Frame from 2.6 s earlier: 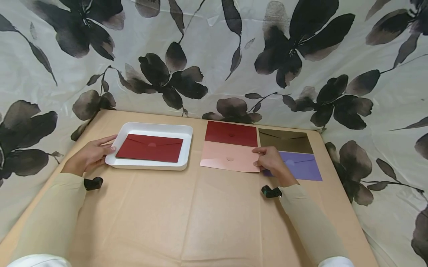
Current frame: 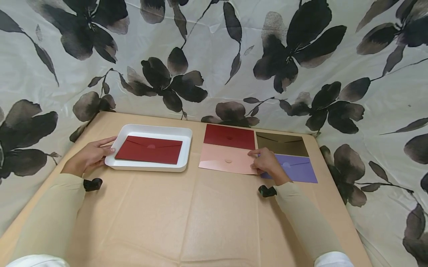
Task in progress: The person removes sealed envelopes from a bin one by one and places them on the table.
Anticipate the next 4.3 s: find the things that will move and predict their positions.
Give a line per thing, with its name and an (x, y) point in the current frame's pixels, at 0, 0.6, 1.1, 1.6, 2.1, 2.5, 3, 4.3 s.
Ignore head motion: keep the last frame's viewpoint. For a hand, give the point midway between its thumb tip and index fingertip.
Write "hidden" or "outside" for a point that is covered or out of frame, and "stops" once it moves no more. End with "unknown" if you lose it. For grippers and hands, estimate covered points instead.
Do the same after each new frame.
right hand: (250, 161) (247, 161) (238, 160) (226, 159) (217, 158) (209, 157) (193, 153) (172, 140)

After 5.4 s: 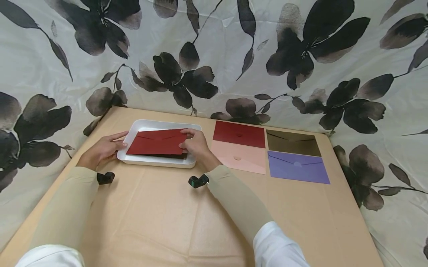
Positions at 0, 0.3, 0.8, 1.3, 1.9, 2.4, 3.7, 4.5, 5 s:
dark red envelope: (158, 142) (158, 142) (162, 142) (167, 143) (175, 144) (179, 145) (194, 148) (201, 150) (205, 150)
right hand: (178, 139) (177, 139) (184, 139) (189, 139) (199, 141) (205, 142) (220, 146) (227, 148) (232, 148)

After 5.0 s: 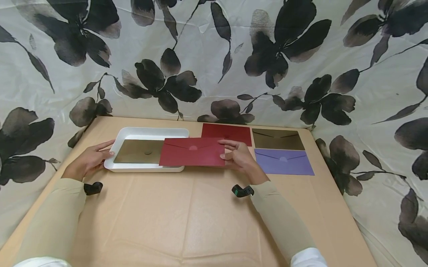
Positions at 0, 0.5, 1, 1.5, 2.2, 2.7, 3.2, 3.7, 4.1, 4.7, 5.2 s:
dark red envelope: (193, 152) (196, 153) (199, 154) (204, 155) (212, 156) (217, 158) (224, 160) (229, 162) (233, 163) (240, 165) (246, 168)
right hand: (218, 148) (220, 149) (224, 150) (229, 152) (237, 154) (243, 155) (249, 157) (254, 160) (259, 161) (265, 163) (270, 165)

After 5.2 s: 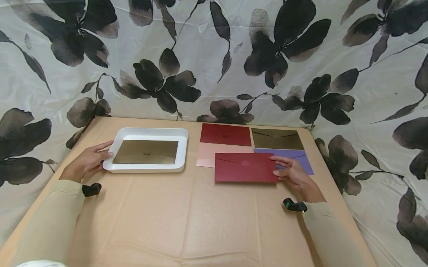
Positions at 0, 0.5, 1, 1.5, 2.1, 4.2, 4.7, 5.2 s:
dark red envelope: (245, 168) (253, 170) (258, 173) (263, 178) (271, 181) (291, 190) stops
right hand: (270, 165) (277, 168) (281, 171) (287, 175) (297, 179) (315, 188) stops

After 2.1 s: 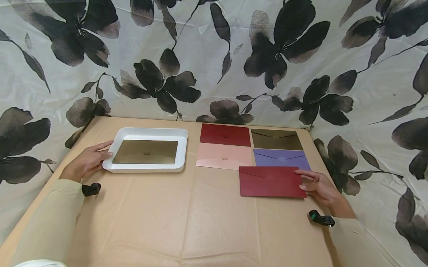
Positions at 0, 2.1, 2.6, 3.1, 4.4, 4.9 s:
dark red envelope: (271, 182) (290, 190) stops
right hand: (296, 179) (314, 188) (315, 189) (315, 189) (305, 185) (287, 172)

